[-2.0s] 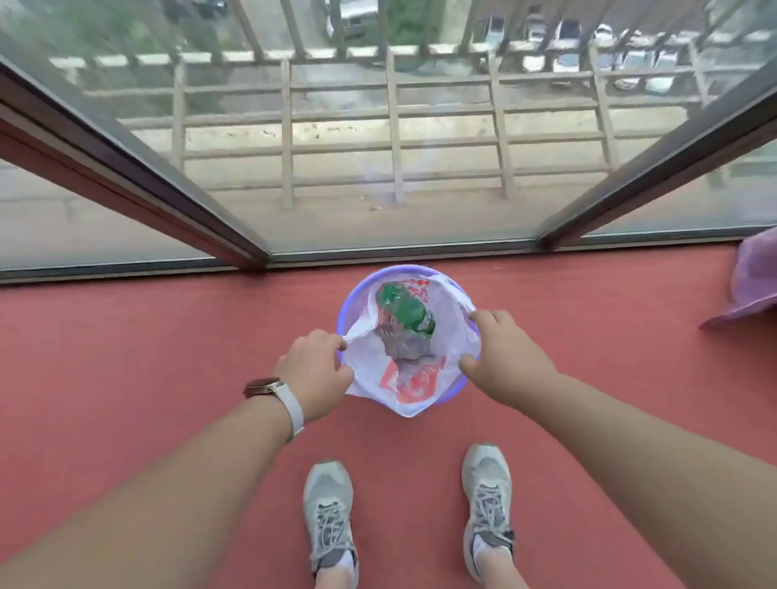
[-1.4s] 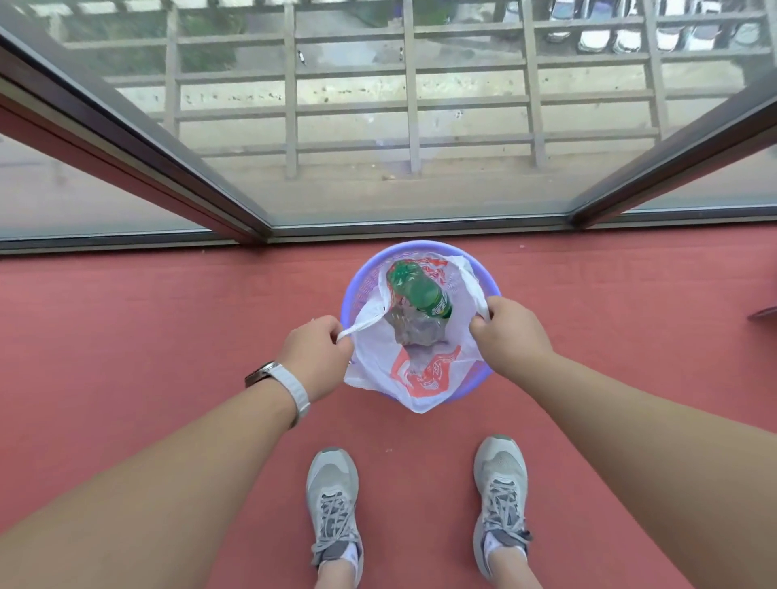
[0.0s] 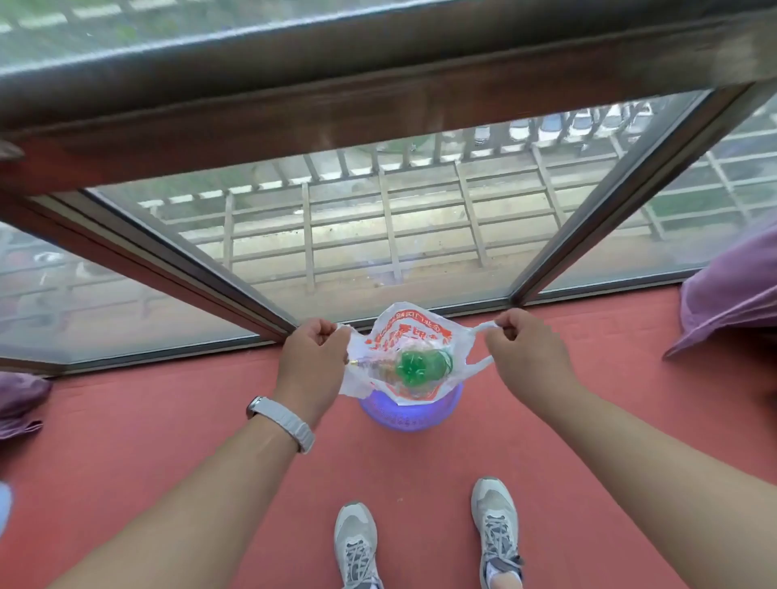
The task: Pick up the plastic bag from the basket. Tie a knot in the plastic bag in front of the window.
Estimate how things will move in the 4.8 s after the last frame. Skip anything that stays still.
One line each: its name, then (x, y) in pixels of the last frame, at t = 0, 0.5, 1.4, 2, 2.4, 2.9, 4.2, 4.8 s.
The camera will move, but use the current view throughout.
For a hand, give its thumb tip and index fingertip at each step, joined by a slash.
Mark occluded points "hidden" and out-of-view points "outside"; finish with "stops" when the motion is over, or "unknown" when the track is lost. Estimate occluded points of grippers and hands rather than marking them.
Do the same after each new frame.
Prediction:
white plastic bag with red print: (410, 356) (442, 393) hidden hidden hidden hidden hidden hidden
left hand: (344, 328)/(347, 340) (400, 251)/(385, 233) unknown
right hand: (491, 327)/(491, 340) (584, 229)/(577, 265) unknown

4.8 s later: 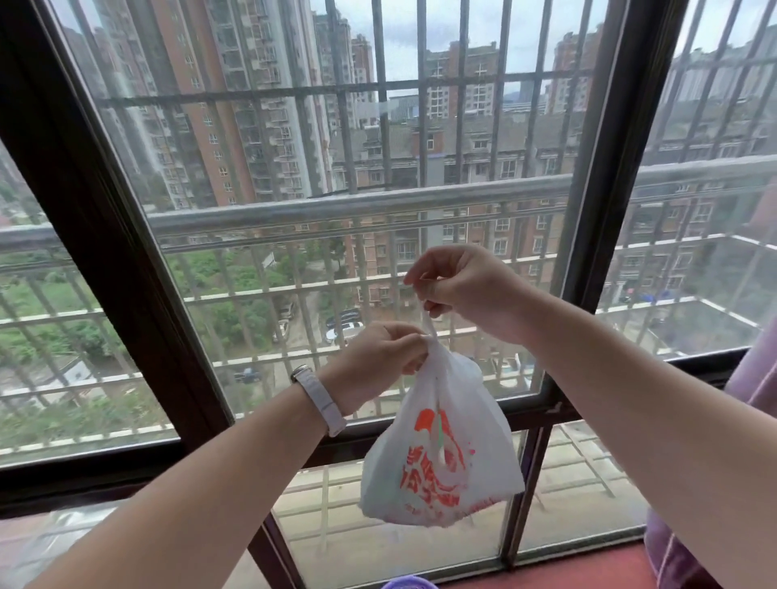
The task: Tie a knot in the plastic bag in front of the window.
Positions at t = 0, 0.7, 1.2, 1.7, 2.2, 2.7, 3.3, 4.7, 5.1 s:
white plastic bag with red print: (441, 447) (435, 470) (420, 455) (416, 486) (442, 460) (430, 491) (419, 482) (438, 449) (410, 461)
left hand: (432, 343)/(434, 362) (438, 349)/(436, 359) (426, 341)/(424, 360) (419, 336)/(425, 362) (429, 342)/(437, 338) (426, 354)/(433, 354) (381, 350)/(388, 325) (337, 432)/(333, 442) (352, 370)/(361, 375)
right hand: (421, 291)/(407, 288) (445, 357)/(447, 338) (422, 361)/(424, 345) (427, 361)/(425, 336) (428, 337)/(433, 327) (465, 332)/(458, 337) (408, 341)/(413, 350) (500, 343)/(492, 338) (424, 333)/(423, 339)

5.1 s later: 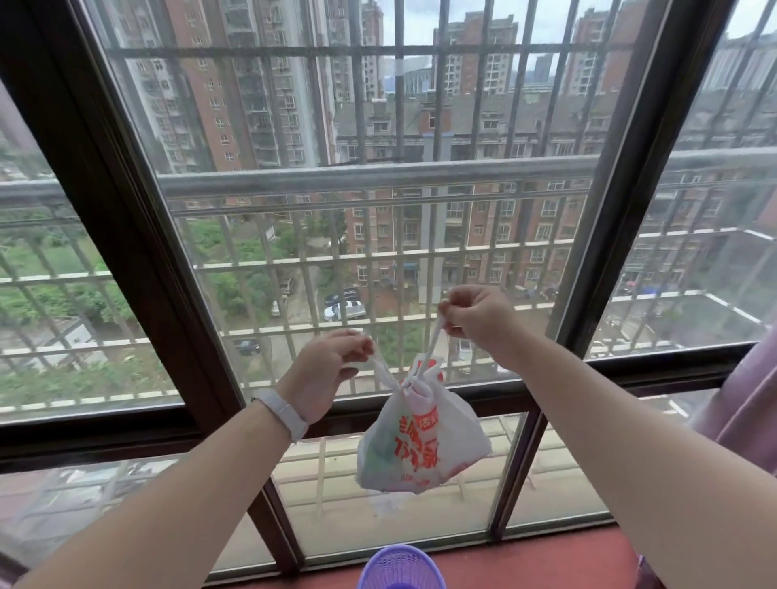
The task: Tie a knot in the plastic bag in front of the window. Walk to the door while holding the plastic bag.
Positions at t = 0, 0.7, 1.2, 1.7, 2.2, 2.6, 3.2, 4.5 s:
white plastic bag with red print: (421, 435) (419, 460) (458, 465) (457, 437) (314, 494) outside hidden hidden
left hand: (365, 343)/(375, 348) (420, 318)/(418, 319) (461, 321)/(457, 331) (417, 305)/(428, 319) (263, 296)/(279, 312) outside unknown
right hand: (440, 309)/(440, 315) (415, 312)/(413, 313) (452, 322)/(455, 325) (457, 367)/(451, 358) (315, 491)/(298, 425) outside unknown

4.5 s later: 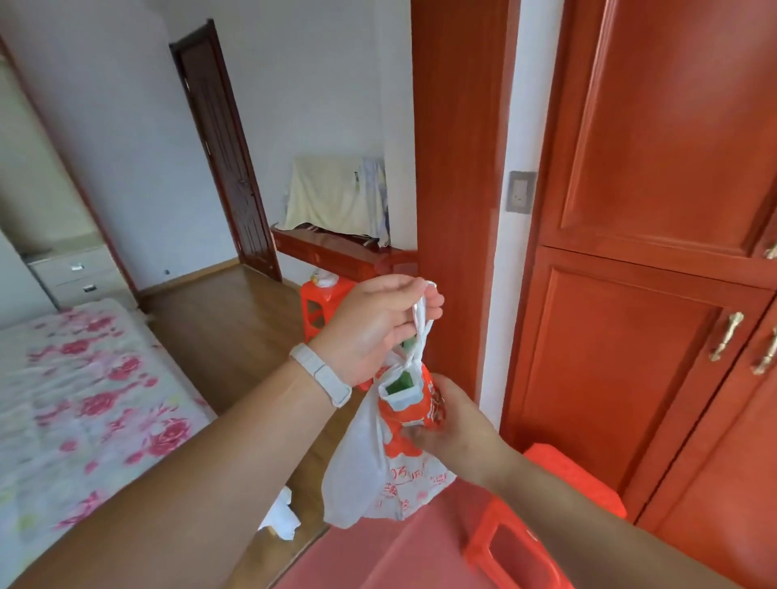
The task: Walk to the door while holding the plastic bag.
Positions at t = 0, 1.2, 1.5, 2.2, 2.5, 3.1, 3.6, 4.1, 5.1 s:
white plastic bag with red print: (388, 449) (246, 259) (250, 242) (207, 220) (199, 212) (215, 197) (215, 193) (189, 181) (178, 174)
left hand: (425, 284)/(437, 289) (251, 175)/(254, 176) (248, 172)/(253, 172) (212, 163)/(218, 165) (205, 159)/(208, 159) (213, 159)/(217, 158) (212, 160)/(216, 160) (192, 152)/(196, 152) (182, 152)/(185, 152)
right hand: (400, 428)/(411, 388) (253, 261)/(259, 242) (253, 245)/(257, 229) (218, 224)/(223, 209) (206, 213)/(213, 203) (218, 201)/(220, 193) (216, 198)/(219, 191) (197, 187)/(200, 179) (184, 181)/(187, 174)

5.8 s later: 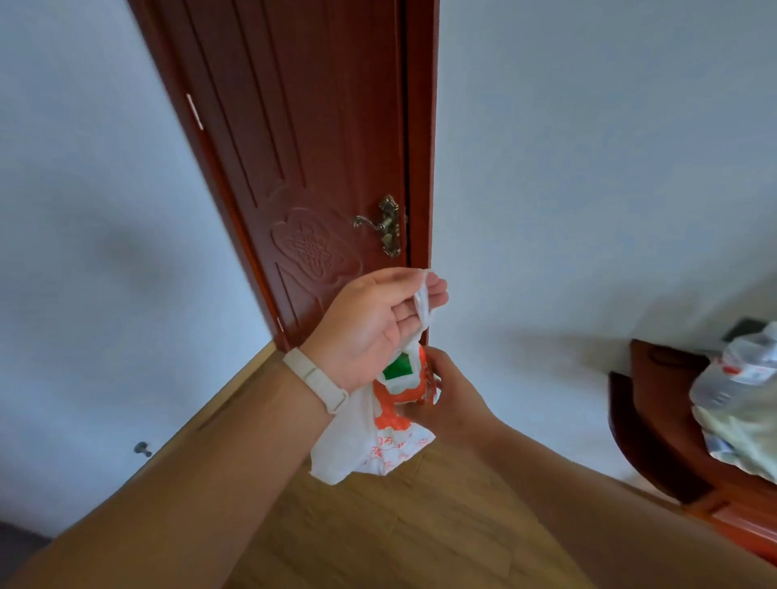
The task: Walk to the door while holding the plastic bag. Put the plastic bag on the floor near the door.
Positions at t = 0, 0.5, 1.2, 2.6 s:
white plastic bag with red print: (376, 415) (400, 344) (418, 364) (439, 372)
left hand: (420, 279)/(439, 277) (423, 273)/(432, 275) (428, 347)/(428, 352) (421, 368)/(421, 369)
right hand: (390, 407)/(409, 353) (404, 356)/(419, 328) (450, 367)/(463, 363) (452, 372)/(462, 367)

